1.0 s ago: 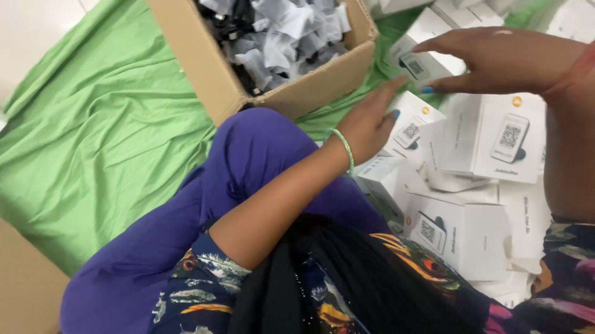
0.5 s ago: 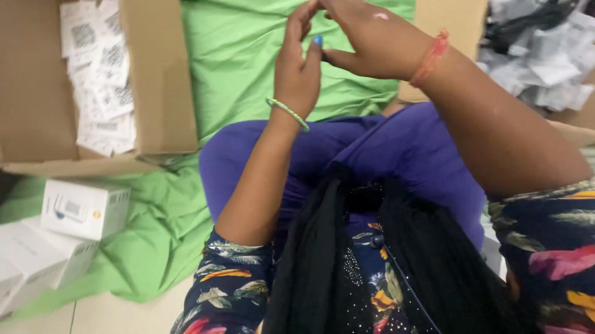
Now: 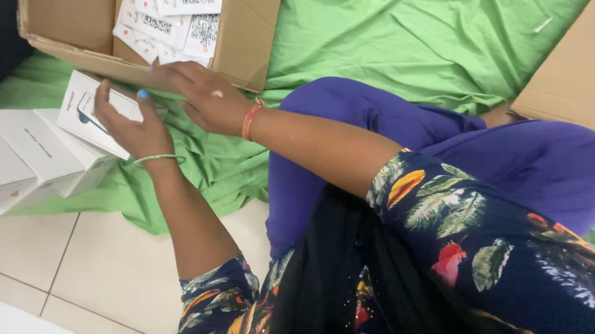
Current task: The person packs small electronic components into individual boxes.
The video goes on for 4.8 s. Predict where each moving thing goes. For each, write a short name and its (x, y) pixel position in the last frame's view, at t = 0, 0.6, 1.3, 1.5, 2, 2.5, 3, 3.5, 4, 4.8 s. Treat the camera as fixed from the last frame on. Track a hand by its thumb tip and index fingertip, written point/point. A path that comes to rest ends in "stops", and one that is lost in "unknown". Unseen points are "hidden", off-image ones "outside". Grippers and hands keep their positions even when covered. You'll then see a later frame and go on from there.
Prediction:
white product box with QR code picture: (104, 113) (106, 121) outside outside outside outside outside outside outside outside
left hand: (144, 98)/(105, 85) (137, 127)/(94, 138) (359, 94)/(374, 30) (453, 44)/outside (431, 15)/outside (434, 29)/outside (430, 36)/outside outside outside outside
right hand: (181, 107)/(150, 64) (180, 126)/(157, 113) outside outside outside outside outside outside (462, 25)/(448, 2) (458, 0)/outside

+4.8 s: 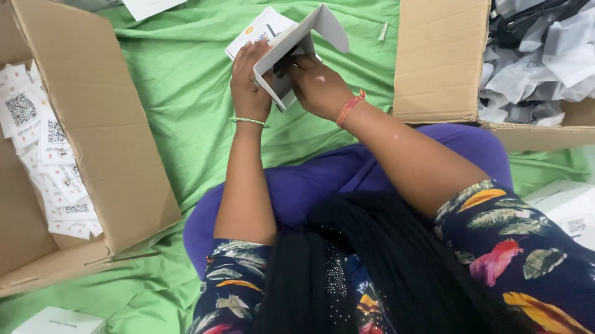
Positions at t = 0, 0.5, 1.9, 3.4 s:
white product box with QR code picture: (277, 54) (283, 51) (295, 42) outside
black coiled cable with translucent wrapper: hidden hidden (374, 2) outside
left hand: (269, 67)/(270, 44) (283, 69)/(283, 44) (297, 83)/(302, 40) unknown
right hand: (297, 85)/(288, 72) (283, 75)/(279, 51) (378, 1)/outside outside

